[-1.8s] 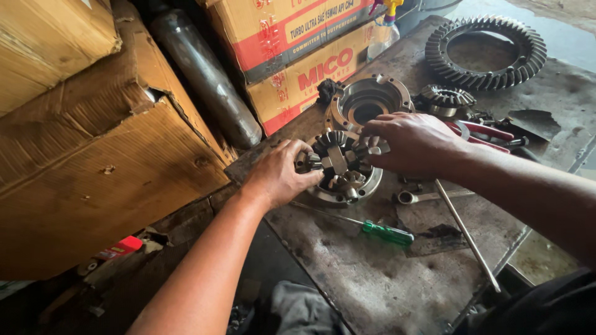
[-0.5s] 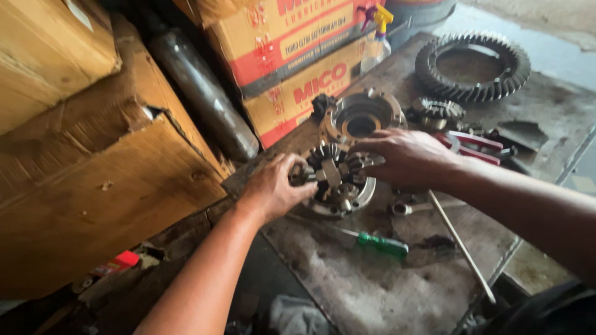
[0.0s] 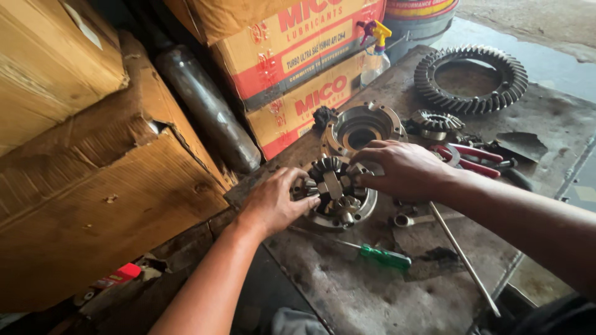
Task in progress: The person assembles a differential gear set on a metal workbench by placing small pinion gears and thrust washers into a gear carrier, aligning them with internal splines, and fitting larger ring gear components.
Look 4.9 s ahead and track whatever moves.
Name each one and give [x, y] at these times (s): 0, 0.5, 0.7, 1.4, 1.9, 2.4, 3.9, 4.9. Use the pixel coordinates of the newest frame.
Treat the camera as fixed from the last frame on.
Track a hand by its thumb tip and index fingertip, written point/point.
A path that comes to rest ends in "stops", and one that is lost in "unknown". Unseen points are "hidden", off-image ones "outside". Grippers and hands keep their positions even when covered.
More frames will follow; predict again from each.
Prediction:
short steel pinion pin: [370, 168] hidden hidden hidden [368, 160] hidden [375, 155] [365, 176]
left hand: [316, 203]/[302, 176] [303, 171]/[287, 162] [325, 203]/[304, 166] [321, 210]/[299, 166] [319, 207]/[298, 176] [319, 210]/[294, 171] [319, 208]/[292, 171] [326, 206]/[307, 166]
right hand: [359, 182]/[352, 163] [357, 198]/[362, 190] [356, 168]/[352, 152] [347, 174]/[345, 158] [347, 162]/[362, 164] [349, 177]/[349, 169] [355, 165]/[359, 156] [350, 185]/[349, 170]

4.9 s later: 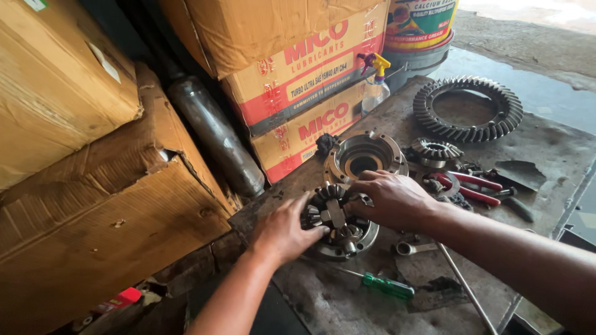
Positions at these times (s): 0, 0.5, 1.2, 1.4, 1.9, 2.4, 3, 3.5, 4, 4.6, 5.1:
short steel pinion pin: [365, 200] [350, 176] [365, 194] [369, 199] [378, 211] [373, 209] [366, 206] [370, 212] [374, 218] [372, 210] [371, 204]
left hand: [327, 229]/[308, 189] [338, 231]/[309, 187] [345, 244]/[322, 192] [336, 244]/[316, 191] [328, 231]/[321, 208] [344, 227]/[324, 208] [325, 214]/[308, 200] [312, 213]/[308, 206] [314, 213]/[306, 205] [325, 233]/[315, 221] [311, 211]/[302, 200]
right hand: [350, 209]/[349, 194] [332, 182]/[334, 170] [328, 204]/[326, 185] [348, 216]/[336, 182] [366, 228]/[351, 190] [363, 229]/[345, 188] [358, 222]/[339, 184] [338, 251]/[326, 234] [365, 229]/[362, 216] [356, 194]/[353, 188] [354, 207]/[360, 205]

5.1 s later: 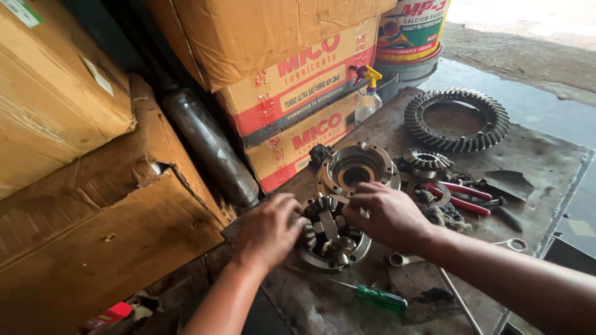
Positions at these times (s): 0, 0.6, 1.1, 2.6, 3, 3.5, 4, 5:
short steel pinion pin: [363, 213] [369, 207] hidden [362, 200] [361, 207] [353, 204] [356, 207] [358, 208]
left hand: [305, 221]/[296, 209] [285, 213]/[275, 208] [290, 216]/[282, 210] [311, 219]/[291, 195] [320, 222]/[300, 194] [320, 222]/[303, 197] [322, 223]/[304, 192] [316, 224]/[299, 197]
right hand: [347, 216]/[352, 214] [350, 210]/[350, 204] [344, 204]/[345, 197] [350, 206]/[347, 195] [345, 210]/[351, 203] [341, 215]/[344, 202] [340, 216]/[339, 201] [341, 215]/[344, 201]

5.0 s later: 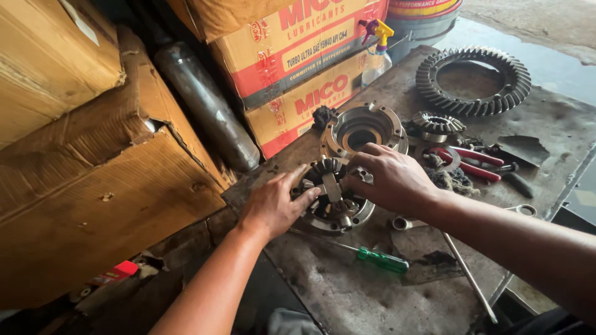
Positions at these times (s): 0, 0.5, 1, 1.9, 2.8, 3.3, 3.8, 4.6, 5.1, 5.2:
left hand: [318, 192]/[301, 165] [315, 192]/[300, 168] [321, 194]/[303, 166] [323, 194]/[305, 165] [323, 202]/[306, 169] stops
right hand: [346, 183]/[349, 168] [349, 183]/[348, 172] [348, 189]/[350, 164] [343, 187]/[348, 167] [347, 189]/[353, 178] [346, 192]/[351, 178] [346, 191]/[347, 172] [350, 189]/[353, 184] [352, 196]/[350, 170] [349, 193]/[350, 168]

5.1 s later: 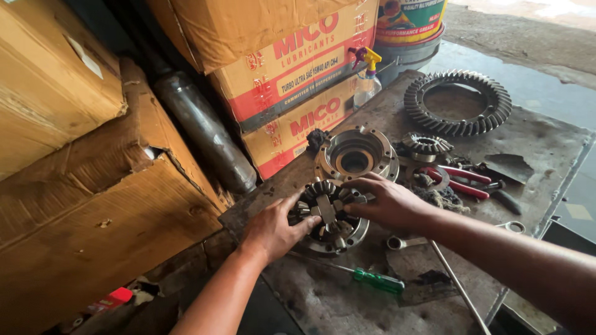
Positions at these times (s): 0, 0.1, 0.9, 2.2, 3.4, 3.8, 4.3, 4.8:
short steel pinion pin: [358, 197] [358, 195] [357, 190] [359, 190] [359, 186] [360, 192] [366, 190] [377, 170]
left hand: [319, 220]/[301, 186] [318, 220]/[301, 186] [317, 223]/[300, 186] [317, 219]/[302, 184] [314, 219]/[300, 184] [316, 220]/[299, 185] [313, 211]/[299, 186] [317, 265]/[290, 185]
right hand: [346, 212]/[343, 187] [343, 210]/[343, 185] [339, 196]/[343, 185] [341, 197]/[341, 181] [340, 194]/[343, 180] [339, 200]/[342, 179] [345, 194]/[352, 189] [358, 175]/[356, 155]

